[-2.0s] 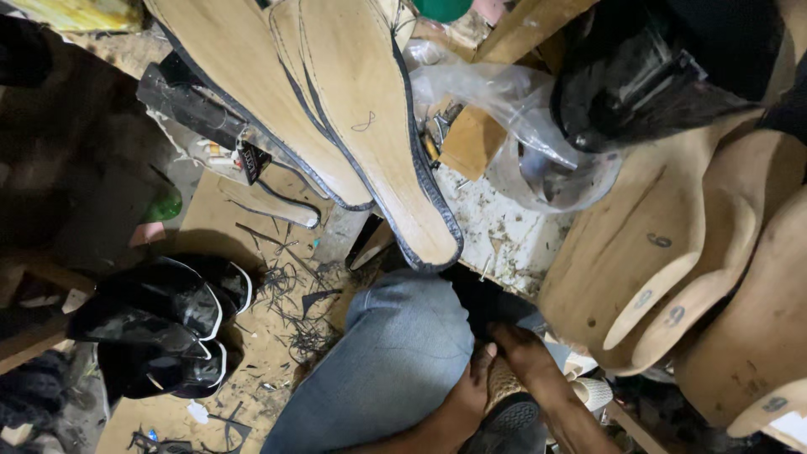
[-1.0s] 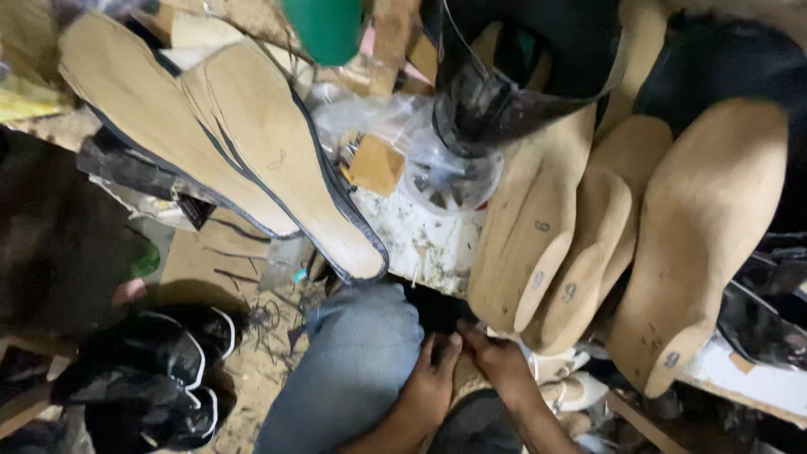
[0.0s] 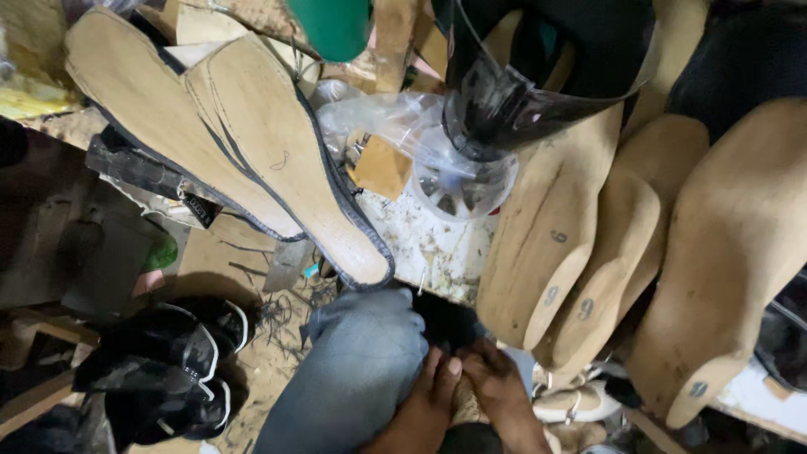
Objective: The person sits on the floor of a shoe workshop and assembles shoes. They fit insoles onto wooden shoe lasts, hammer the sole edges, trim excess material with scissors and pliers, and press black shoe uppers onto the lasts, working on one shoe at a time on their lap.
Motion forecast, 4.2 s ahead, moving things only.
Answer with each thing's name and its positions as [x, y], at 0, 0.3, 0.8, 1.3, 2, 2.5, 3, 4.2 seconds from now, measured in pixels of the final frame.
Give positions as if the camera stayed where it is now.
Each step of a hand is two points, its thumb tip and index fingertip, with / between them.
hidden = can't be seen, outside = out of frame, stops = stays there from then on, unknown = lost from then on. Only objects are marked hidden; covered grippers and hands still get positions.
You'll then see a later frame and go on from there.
woven beige strap shoe: [469, 416] [475, 422] [488, 436] [465, 453] outside outside outside outside
left hand: [456, 362]/[441, 350] [465, 347]/[458, 341] [517, 447]/[505, 398] [517, 378]/[513, 350] outside outside outside outside/[413, 428]
right hand: [463, 370]/[460, 359] [468, 369]/[463, 358] [534, 419]/[520, 387] outside/[462, 453] outside outside outside outside

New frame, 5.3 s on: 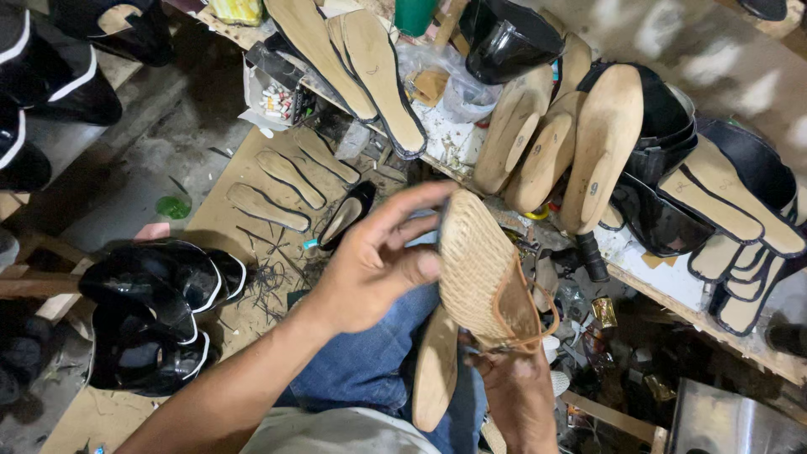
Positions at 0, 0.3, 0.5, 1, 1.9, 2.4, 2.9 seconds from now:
woven beige strap shoe: [489, 275] [406, 257] [397, 234] [399, 241] [444, 250] [468, 254] [461, 251]
left hand: [439, 268]/[447, 189] [346, 169]/[370, 152] [340, 196]/[390, 193] [354, 192]/[353, 171] [418, 246]/[425, 203] [406, 314]/[420, 211] [415, 296]/[422, 214]
right hand: [517, 355]/[506, 309] [466, 346]/[468, 308] [442, 350]/[465, 293] [445, 350]/[512, 284] [489, 300]/[477, 264] [551, 262]/[524, 236] [541, 267]/[511, 240]

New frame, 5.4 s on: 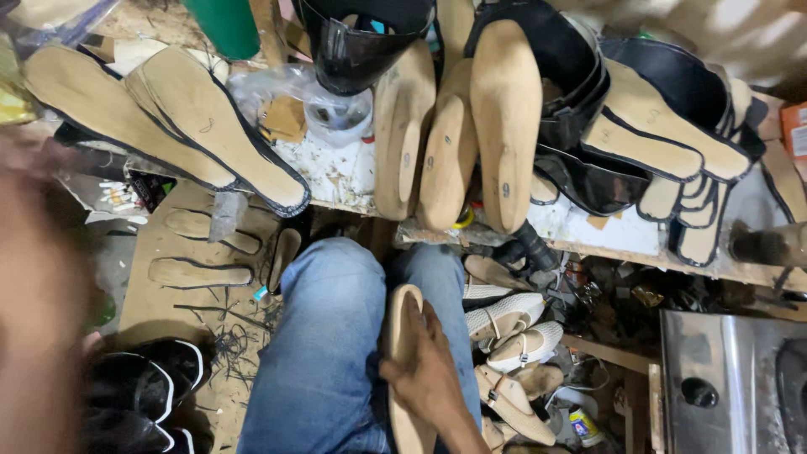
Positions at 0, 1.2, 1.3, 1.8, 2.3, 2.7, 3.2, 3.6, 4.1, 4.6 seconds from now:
wooden shoe last: [406, 366] [364, 357] [341, 354] outside [455, 362] [424, 408] [409, 406] [412, 391] [412, 368] [408, 390]
right hand: [383, 367]/[416, 294] [375, 328]/[378, 302] [378, 333]/[384, 299] [412, 433]/[446, 366] [455, 426]/[476, 349] [463, 433]/[466, 375] [457, 410]/[450, 369] [456, 402]/[451, 367] [457, 383]/[450, 357] [457, 405]/[446, 378]

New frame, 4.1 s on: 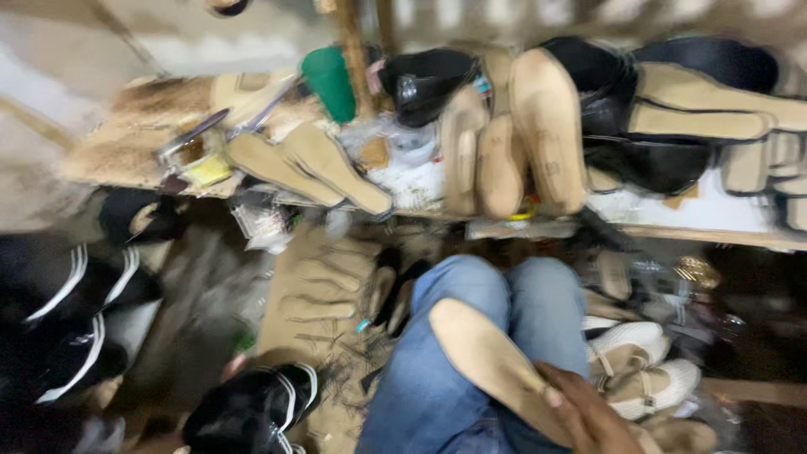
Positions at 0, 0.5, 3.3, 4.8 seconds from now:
wooden shoe last: [501, 368] [491, 366] [518, 381] [518, 381]
left hand: [258, 272]/[257, 235] [352, 343]/[353, 301] [475, 342]/[486, 312] [559, 416]/[566, 369]

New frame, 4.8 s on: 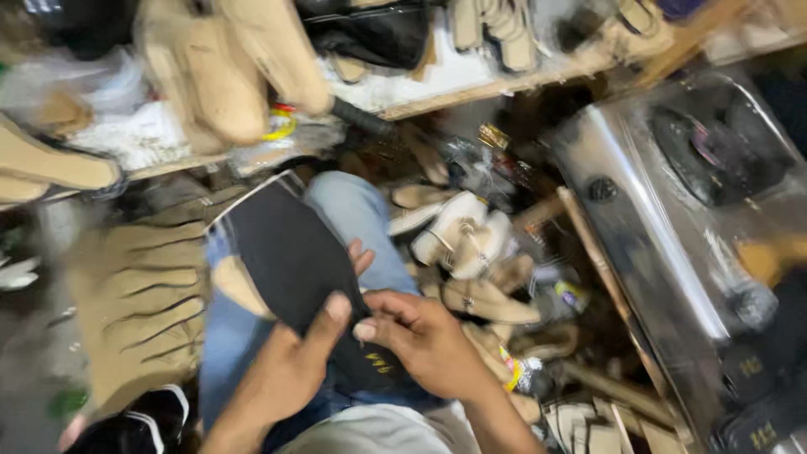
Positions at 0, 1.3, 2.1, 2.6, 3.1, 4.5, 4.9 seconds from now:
wooden shoe last: [242, 288] [225, 249] [312, 258] [302, 248] [309, 245] [296, 256] [284, 254]
black-edged tan insole: [303, 277] [259, 261] [329, 261] [326, 263] [323, 267] [315, 279] [308, 280]
wooden shoe last: [277, 50] [277, 50] [277, 50] [256, 3] [425, 112] hidden hidden
pair of wooden shoe lasts: [202, 78] [202, 78] [202, 78] [202, 78] [202, 78] [187, 43] [197, 52]
left hand: [337, 312]/[343, 266] [332, 266]/[329, 228] [276, 276]/[249, 237] [262, 254]/[255, 238] [262, 260]/[254, 243] [273, 268]/[265, 252] [273, 271]/[267, 254]
right hand: [376, 328]/[374, 303] [310, 288]/[331, 194] [289, 293]/[285, 236] [282, 90]/[253, 21] [462, 143]/[477, 90] [178, 131]/[206, 47] [211, 111]/[194, 24]

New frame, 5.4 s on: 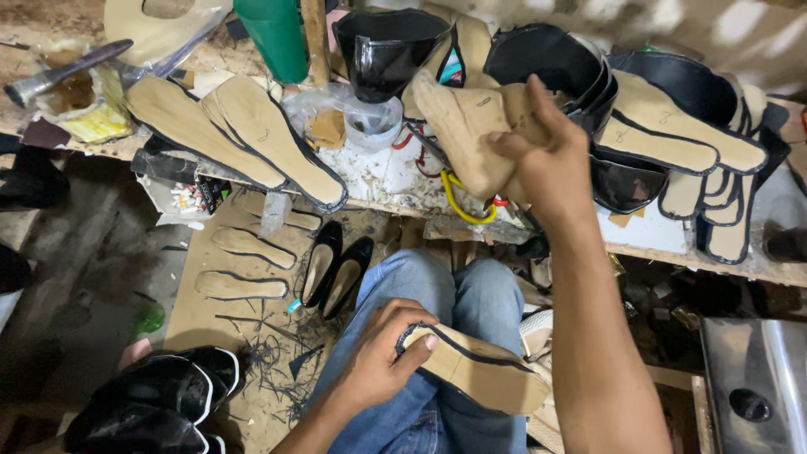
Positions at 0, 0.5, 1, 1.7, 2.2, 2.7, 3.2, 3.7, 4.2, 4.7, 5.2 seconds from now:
wooden shoe last: [477, 349] [476, 344] [479, 339] [471, 327] [474, 339] [477, 337] [460, 316] [464, 315] [467, 317] stops
black-edged tan insole: [473, 373] [474, 367] [470, 360] [467, 350] [473, 355] [474, 359] [460, 340] [463, 340] stops
pair of wooden shoe lasts: [482, 132] [560, 202] [641, 453] [580, 430] hidden hidden hidden hidden hidden hidden hidden
left hand: [432, 341]/[430, 321] [426, 333]/[425, 314] [425, 324]/[424, 307] [411, 316]/[408, 298] [419, 324]/[417, 308] [431, 333]/[427, 318] [402, 317]/[400, 304] [410, 319]/[407, 305] [415, 316]/[410, 301] stops
right hand: [494, 141]/[530, 83] [635, 241]/[647, 188] outside [550, 396]/[567, 389] [440, 377]/[462, 325] [478, 167]/[475, 154] [467, 137]/[457, 124] [461, 144]/[455, 135] [462, 148]/[454, 139] [461, 142]/[454, 135] [452, 132]/[448, 120]

